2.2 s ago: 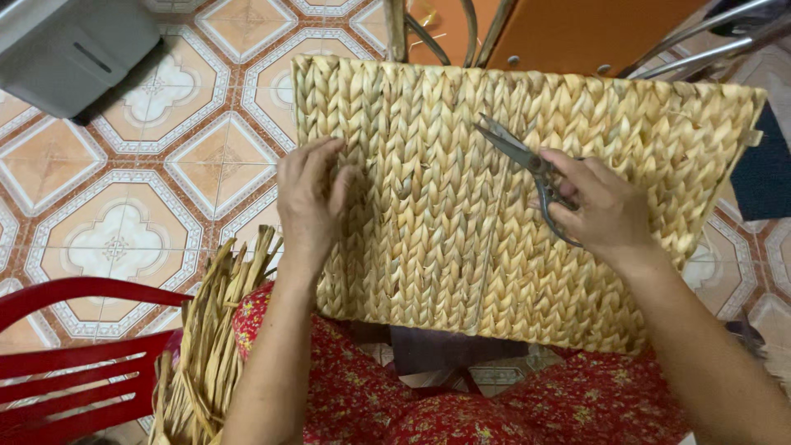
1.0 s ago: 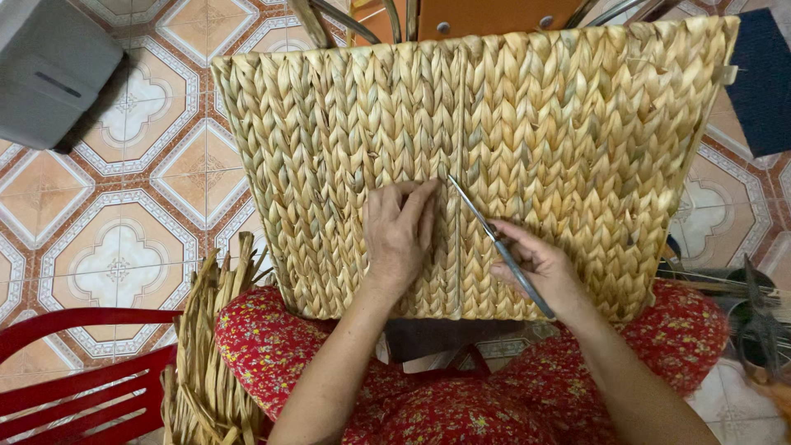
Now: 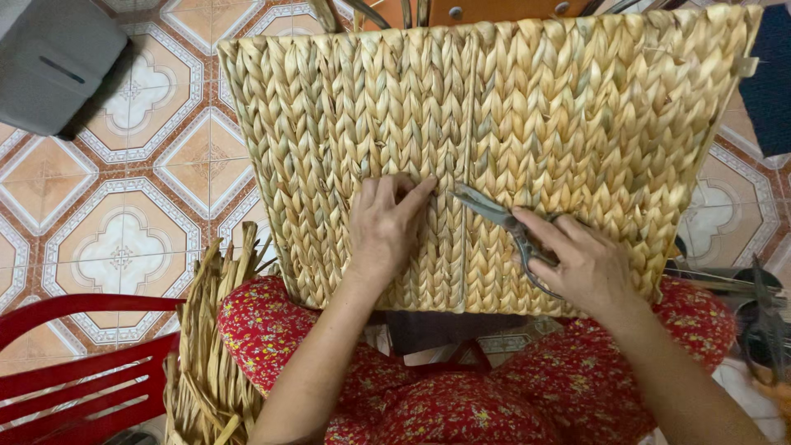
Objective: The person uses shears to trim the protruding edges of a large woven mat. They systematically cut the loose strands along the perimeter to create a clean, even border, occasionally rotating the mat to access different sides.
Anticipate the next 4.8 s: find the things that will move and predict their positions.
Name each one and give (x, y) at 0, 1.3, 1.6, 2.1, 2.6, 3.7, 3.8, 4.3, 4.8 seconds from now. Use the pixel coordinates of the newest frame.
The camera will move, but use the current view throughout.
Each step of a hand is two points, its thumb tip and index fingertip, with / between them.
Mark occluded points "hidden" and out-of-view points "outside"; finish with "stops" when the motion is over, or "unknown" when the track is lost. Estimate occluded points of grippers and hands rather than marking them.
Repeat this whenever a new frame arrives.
woven water hyacinth mat: (468, 176) (469, 189) (475, 189) (476, 181) (472, 167) (484, 157) (487, 154) (482, 154) (472, 167)
metal shears: (512, 224) (500, 226) (498, 228) (502, 225) (707, 230) (710, 212) (708, 210) (708, 208) (528, 227)
left hand: (427, 195)/(430, 180) (431, 210)/(426, 198) (434, 212)/(428, 200) (374, 183)/(371, 178) (259, 210)/(282, 216) (286, 220)/(259, 205) (344, 231)/(325, 226) (254, 230)/(247, 229) (386, 211)/(392, 192)
right hand: (525, 259)/(520, 212) (521, 263)/(507, 218) (521, 264)/(503, 220) (522, 257)/(510, 216) (687, 225)/(711, 218) (680, 212)/(735, 191) (679, 215)/(732, 192) (681, 214)/(729, 196) (528, 253)/(540, 215)

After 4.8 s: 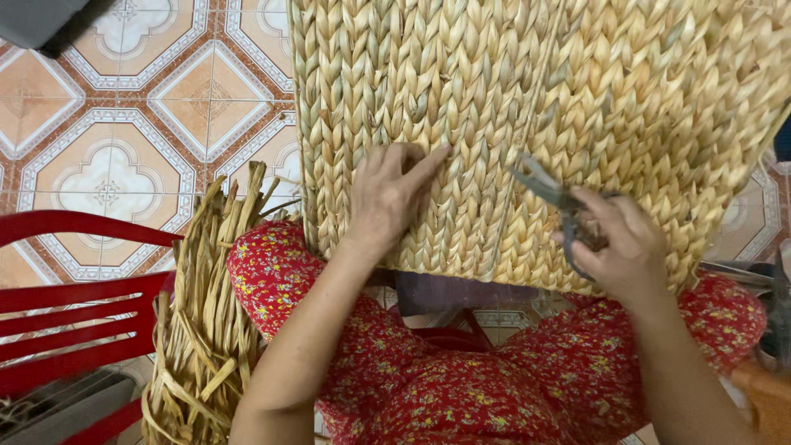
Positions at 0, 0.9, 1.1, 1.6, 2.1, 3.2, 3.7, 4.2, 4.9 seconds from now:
woven water hyacinth mat: (524, 136) (522, 145) (523, 141) (529, 147) (526, 148) (462, 142) (433, 125) (503, 144) (511, 159)
metal shears: (567, 204) (498, 198) (506, 197) (426, 160) (405, 151) outside outside outside outside
left hand: (434, 168)/(445, 148) (445, 160)/(436, 154) (346, 124)/(351, 100) (338, 124)/(335, 119) (334, 122)/(329, 117) (283, 145)/(302, 151) (286, 152)/(297, 146) (316, 127)/(336, 142) (355, 139)/(366, 159)
right hand: (562, 230)/(583, 192) (516, 229)/(501, 194) (524, 228)/(512, 191) (449, 195)/(434, 149) (428, 190)/(414, 141) outside (780, 314)/outside outside (658, 187)/(656, 200)

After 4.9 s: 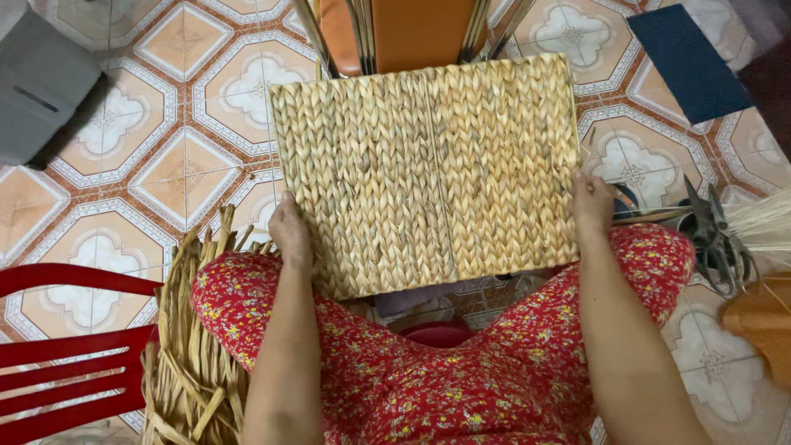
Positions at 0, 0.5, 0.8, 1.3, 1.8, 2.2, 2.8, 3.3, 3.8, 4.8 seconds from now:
woven water hyacinth mat: (439, 177) (427, 207) (442, 214) (435, 210) (439, 212) (435, 207) (435, 208) (419, 198) (417, 206) (407, 198)
left hand: (284, 195)/(301, 211) (302, 225)/(311, 234) (310, 232)/(316, 236) (304, 244)/(309, 245) (305, 239)/(310, 240) (303, 237)/(307, 239) (300, 226)/(308, 229) (398, 188)/(373, 160) (486, 246)/(469, 207) (330, 189)/(294, 177)
right hand: (577, 171)/(581, 182) (542, 182)/(556, 189) (521, 173)/(563, 161) (363, 187)/(380, 151) (367, 249)/(375, 207) (365, 211)/(378, 168) (551, 161)/(581, 155) (534, 172)/(572, 159) (433, 153)/(444, 127) (436, 233)/(449, 197)

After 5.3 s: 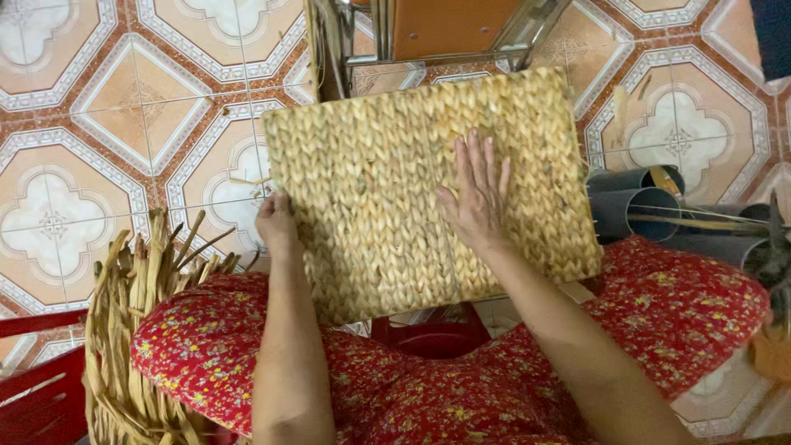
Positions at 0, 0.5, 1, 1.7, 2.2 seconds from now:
woven water hyacinth mat: (439, 198) (456, 197) (453, 195) (436, 182) (436, 178)
left hand: (280, 197)/(287, 195) (302, 191)/(310, 187) (297, 192)/(303, 184) (282, 189)/(292, 196) (280, 183)/(293, 193)
right hand: (436, 190)/(463, 144) (381, 187)/(402, 138) (352, 243)/(361, 190) (385, 243)/(396, 195) (482, 202)/(508, 168)

